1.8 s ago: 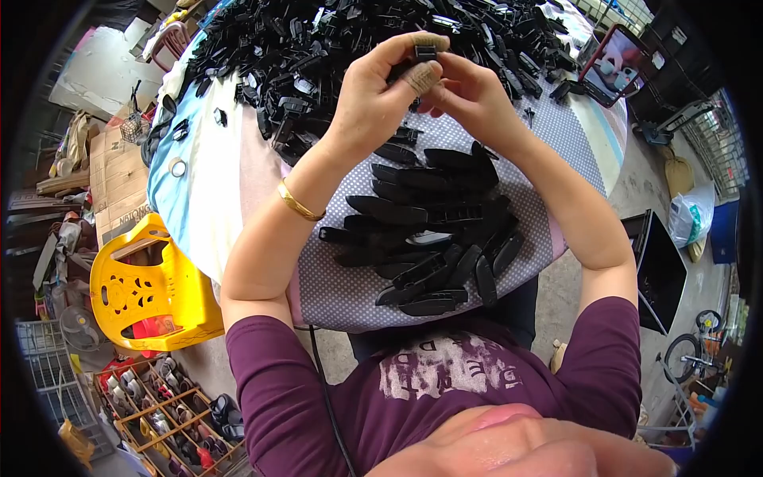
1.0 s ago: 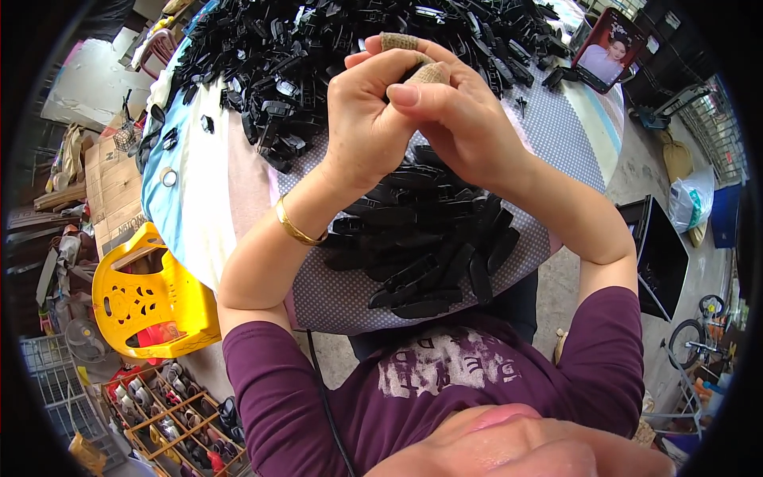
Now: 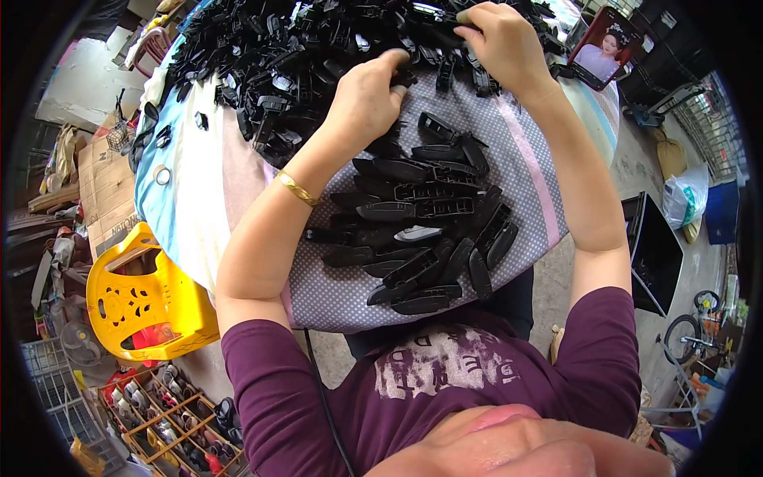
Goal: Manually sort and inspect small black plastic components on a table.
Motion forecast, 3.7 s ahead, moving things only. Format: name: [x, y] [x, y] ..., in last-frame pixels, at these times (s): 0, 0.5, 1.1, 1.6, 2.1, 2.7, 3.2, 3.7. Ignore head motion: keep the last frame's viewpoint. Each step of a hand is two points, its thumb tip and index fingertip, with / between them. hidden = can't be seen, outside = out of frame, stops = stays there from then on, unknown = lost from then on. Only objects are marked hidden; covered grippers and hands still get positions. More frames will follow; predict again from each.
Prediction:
black plastic clip: [403, 74] [402, 47] [410, 58] [387, 126] hidden hidden hidden hidden
black plastic clip: hidden hidden hidden hidden [448, 65] [386, 43] [397, 53] [395, 57]
left hand: [406, 85]/[404, 55] [396, 59]/[396, 34] [389, 50]/[400, 32] [417, 89]/[414, 53] [454, 80]/[429, 53] [390, 61]/[385, 36] [390, 61]/[389, 38] [380, 49]/[385, 36]
right hand: [455, 17]/[456, 4] [422, 46]/[409, 47] [403, 80]/[399, 69] [464, 20]/[456, 14] [439, 45]/[446, 40] [424, 41]/[410, 26] [420, 52]/[404, 44] [400, 67]/[404, 53]

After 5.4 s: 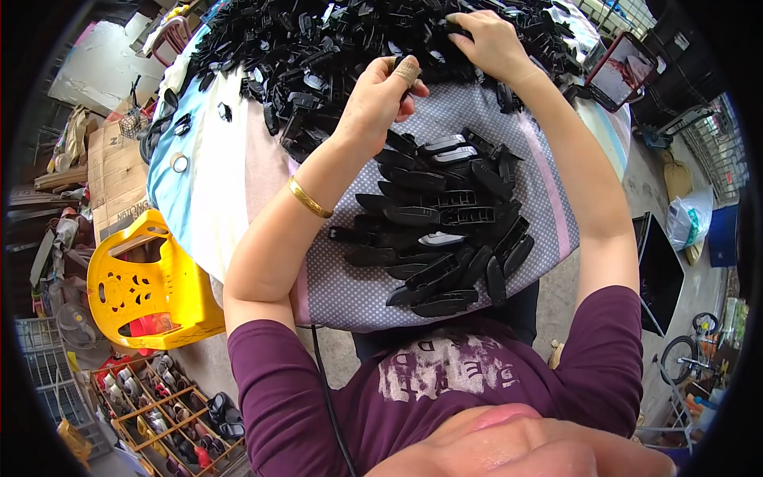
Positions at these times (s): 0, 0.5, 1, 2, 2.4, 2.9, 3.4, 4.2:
black plastic clip: [402, 74] [406, 79] [418, 83] [421, 63] [431, 74] [434, 81] [440, 150] [431, 145]
left hand: [411, 58]/[416, 71] [408, 67]/[416, 66] [421, 80]/[420, 70] [417, 73]/[416, 52] [425, 67]/[424, 50] [425, 68]/[434, 55] [454, 138]/[440, 136] [424, 114]/[420, 91]
right hand: [451, 40]/[453, 25] [425, 36]/[436, 30] [451, 44]/[453, 34] [440, 81]/[435, 56] [435, 84]/[432, 58] [429, 101]/[422, 88] [473, 54]/[473, 45] [495, 15]/[498, 7]

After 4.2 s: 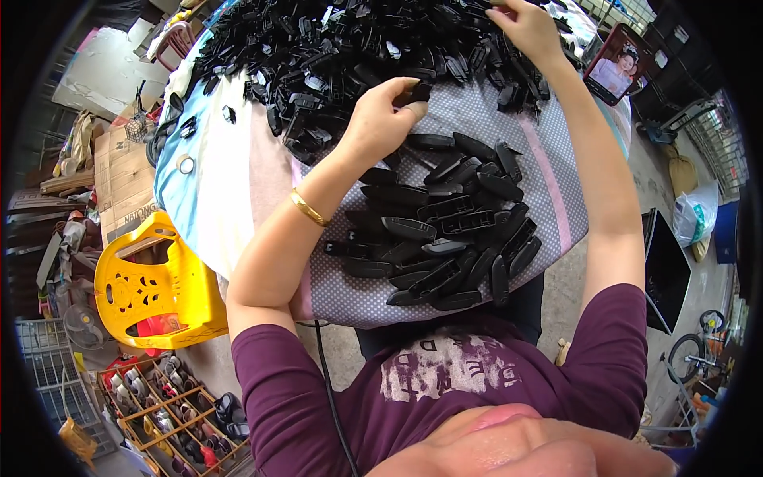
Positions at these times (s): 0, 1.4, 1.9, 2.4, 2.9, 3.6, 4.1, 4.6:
black plastic clip: [412, 94] [412, 76] [405, 72] [409, 69] [412, 76] hidden hidden [432, 132]
left hand: [425, 111]/[421, 89] [406, 79]/[408, 61] [388, 65]/[407, 57] [405, 83]/[406, 62] [403, 76]/[406, 60] [443, 125]/[441, 76] [491, 86]/[487, 53] [438, 76]/[456, 51]
right hand: [493, 12]/[496, 4] [428, 69]/[414, 57] [428, 75]/[416, 63] [427, 74]/[414, 61] [417, 79]/[419, 63] [492, 37]/[483, 22] [515, 59]/[496, 34] [514, 34]/[507, 24]

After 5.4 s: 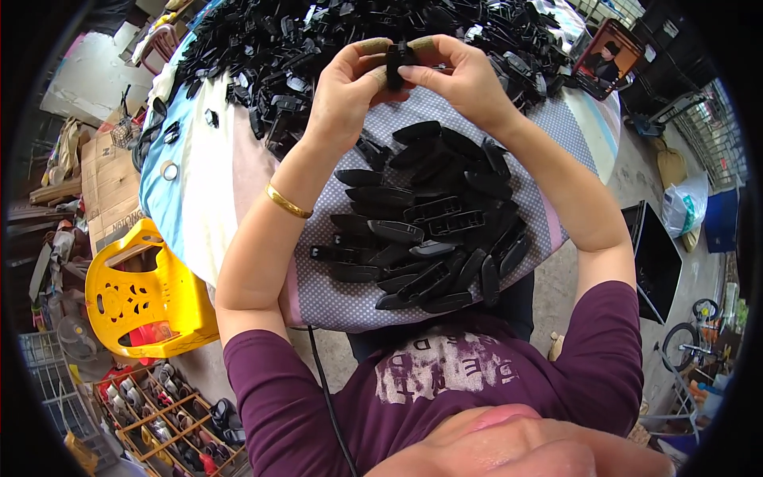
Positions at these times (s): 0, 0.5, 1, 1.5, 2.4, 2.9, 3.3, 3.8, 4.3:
black plastic clip: [397, 64] [398, 61] [397, 61] [406, 68] [397, 66] [427, 137] [414, 153] stops
black plastic clip: hidden hidden hidden hidden hidden hidden [407, 91] [385, 95] [396, 86]
left hand: [388, 67]/[391, 46] [389, 64]/[388, 46] [388, 65]/[385, 43] [400, 63]/[398, 45] [417, 79]/[401, 29] [454, 140]/[460, 124] [398, 93]/[411, 81] [383, 59]/[394, 51] [414, 99]/[413, 77]
right hand: [405, 73]/[403, 54] [412, 74]/[407, 52] [414, 79]/[409, 54] [408, 79]/[414, 60] [407, 87]/[389, 64] [489, 47]/[470, 34] [548, 17]/[546, 12] [553, 48]/[554, 44] [548, 56]/[548, 44]

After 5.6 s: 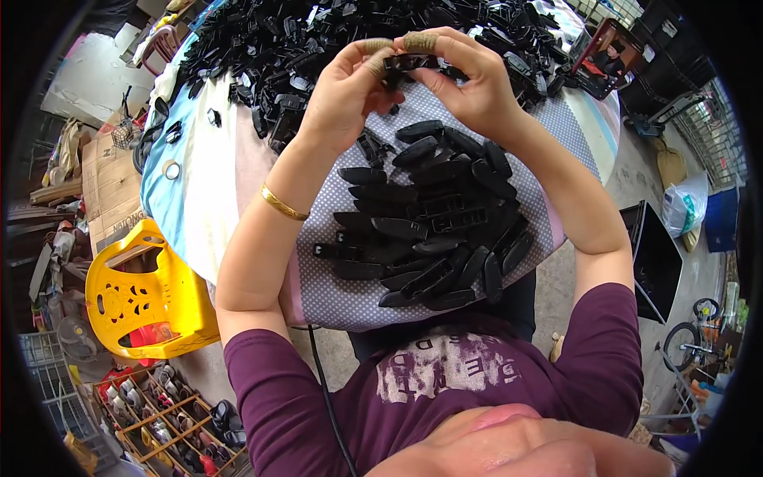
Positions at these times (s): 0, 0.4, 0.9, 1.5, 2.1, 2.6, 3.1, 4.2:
black plastic clip: [399, 67] [408, 62] [403, 60] [411, 70] [465, 186] stops
black plastic clip: hidden hidden hidden hidden hidden [400, 67] [408, 69] [420, 93]
black plastic clip piece: hidden hidden hidden hidden [539, 52] [436, 74] [427, 78] hidden
left hand: [383, 53]/[393, 46] [398, 69]/[404, 55] [397, 65]/[399, 46] [399, 61]/[408, 41] [379, 102]/[402, 88] [408, 77]/[403, 62] [411, 81]/[400, 62] [422, 83]/[421, 52]
right hand: [418, 70]/[403, 44] [424, 61]/[413, 32] [416, 73]/[408, 46] [408, 86]/[398, 72] [542, 58]/[533, 44] [441, 56]/[418, 36] [424, 63]/[413, 49] [455, 74]/[449, 63]

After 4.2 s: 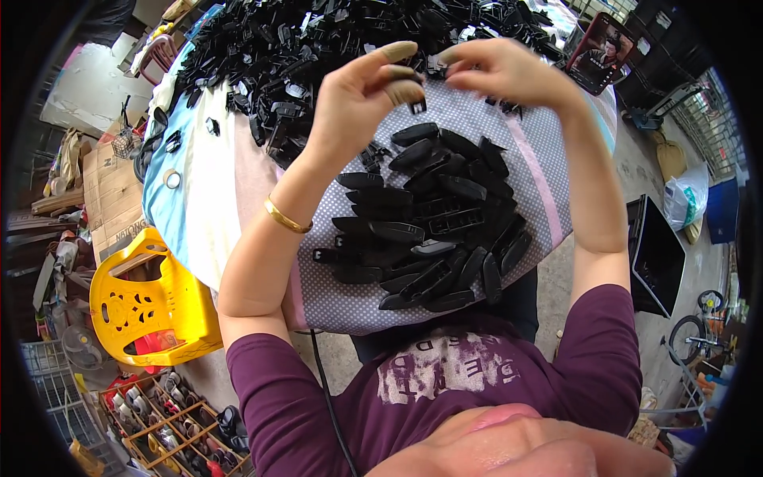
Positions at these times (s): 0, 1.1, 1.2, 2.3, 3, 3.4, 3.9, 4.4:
black plastic clip: hidden [470, 90] [464, 87] [395, 69] [417, 118] [436, 144] stops
black plastic clip: hidden hidden hidden hidden hidden hidden [434, 89] [397, 76]
left hand: [417, 85]/[415, 54] [473, 105]/[473, 86] [468, 99]/[469, 81] [391, 76]/[391, 54] [422, 110]/[425, 76] [448, 129]/[450, 103] [417, 93]/[421, 77] [402, 88]/[396, 67]
right hand: [450, 76]/[444, 64] [515, 55]/[529, 51] [521, 54]/[530, 49] [409, 77]/[408, 63] [458, 89]/[462, 58] [479, 87]/[493, 41] [489, 13]/[484, 16] [493, 41]/[493, 26]

